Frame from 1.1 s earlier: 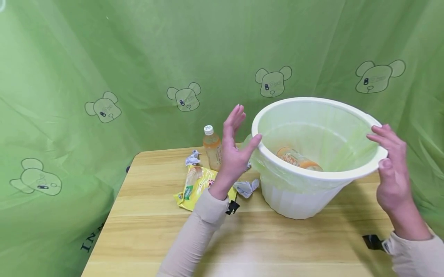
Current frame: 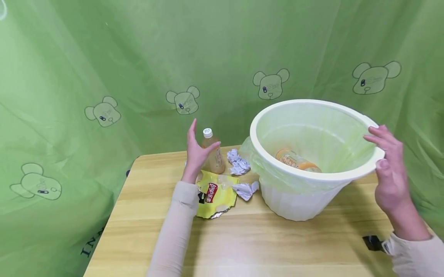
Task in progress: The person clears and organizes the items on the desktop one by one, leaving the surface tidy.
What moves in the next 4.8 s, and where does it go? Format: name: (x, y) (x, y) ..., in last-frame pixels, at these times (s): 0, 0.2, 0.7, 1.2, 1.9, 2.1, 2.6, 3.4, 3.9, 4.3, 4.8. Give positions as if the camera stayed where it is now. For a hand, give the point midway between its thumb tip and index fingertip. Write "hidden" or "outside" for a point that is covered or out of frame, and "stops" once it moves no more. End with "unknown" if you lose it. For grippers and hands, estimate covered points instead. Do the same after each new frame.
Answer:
clear plastic bottle with orange label: (213, 152) (213, 152) (213, 152) (213, 153) (212, 153) (212, 153) (212, 151) (212, 147) (215, 143) (216, 140) (217, 135)
left hand: (218, 130) (220, 135) (225, 142) (225, 143) (224, 143) (224, 143) (223, 142) (221, 138) (224, 135) (225, 133) (223, 130)

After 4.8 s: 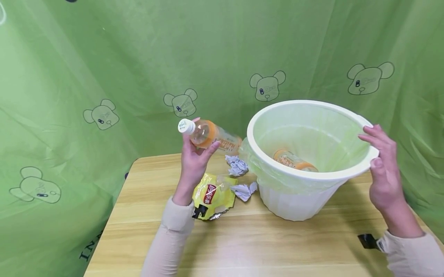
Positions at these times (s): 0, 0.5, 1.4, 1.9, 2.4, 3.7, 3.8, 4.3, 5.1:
clear plastic bottle with orange label: (213, 137) (207, 130) (210, 124) (220, 123) (235, 124) (260, 127) (261, 127) (273, 141) (276, 147)
left hand: (220, 131) (212, 124) (211, 120) (221, 119) (236, 120) (262, 123) (263, 123) (264, 126) (274, 143)

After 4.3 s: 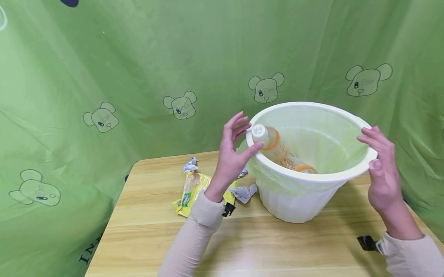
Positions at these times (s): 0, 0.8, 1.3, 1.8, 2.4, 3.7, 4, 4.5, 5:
clear plastic bottle with orange label: (272, 143) (275, 149) (274, 150) (289, 158) stops
left hand: (263, 128) (272, 145) (271, 151) (266, 152) (247, 152) (261, 189) (260, 194) (258, 195) (257, 192)

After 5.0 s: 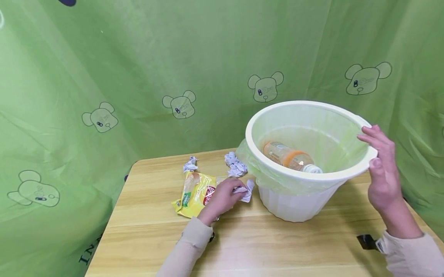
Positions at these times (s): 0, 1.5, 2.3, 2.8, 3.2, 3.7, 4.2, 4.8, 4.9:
large crumpled white paper: (244, 190) (227, 159) (230, 145) (237, 136) (252, 129) (270, 124) (272, 146) stops
left hand: (257, 191) (237, 164) (241, 150) (247, 142) (261, 136) (278, 131) (287, 134) (270, 133) (264, 132)

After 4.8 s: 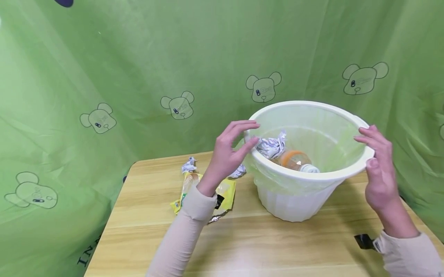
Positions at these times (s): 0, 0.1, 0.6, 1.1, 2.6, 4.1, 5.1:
crumpled white paper ball: (238, 172) (238, 172) (238, 172) (238, 172) (238, 171) (237, 169) (217, 146)
left hand: (268, 133) (262, 132) (238, 133) (246, 159) (250, 176) (245, 172) (224, 152)

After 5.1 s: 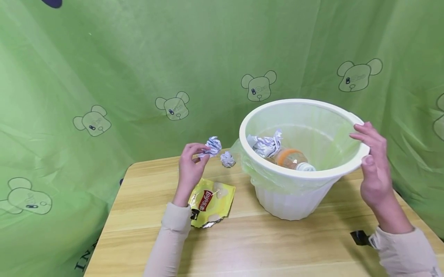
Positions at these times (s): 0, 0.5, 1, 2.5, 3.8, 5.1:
crumpled white paper ball: (212, 146) (210, 133) (224, 127) (309, 163) stops
left hand: (220, 152) (218, 140) (230, 135) (274, 117) (235, 152) (245, 171)

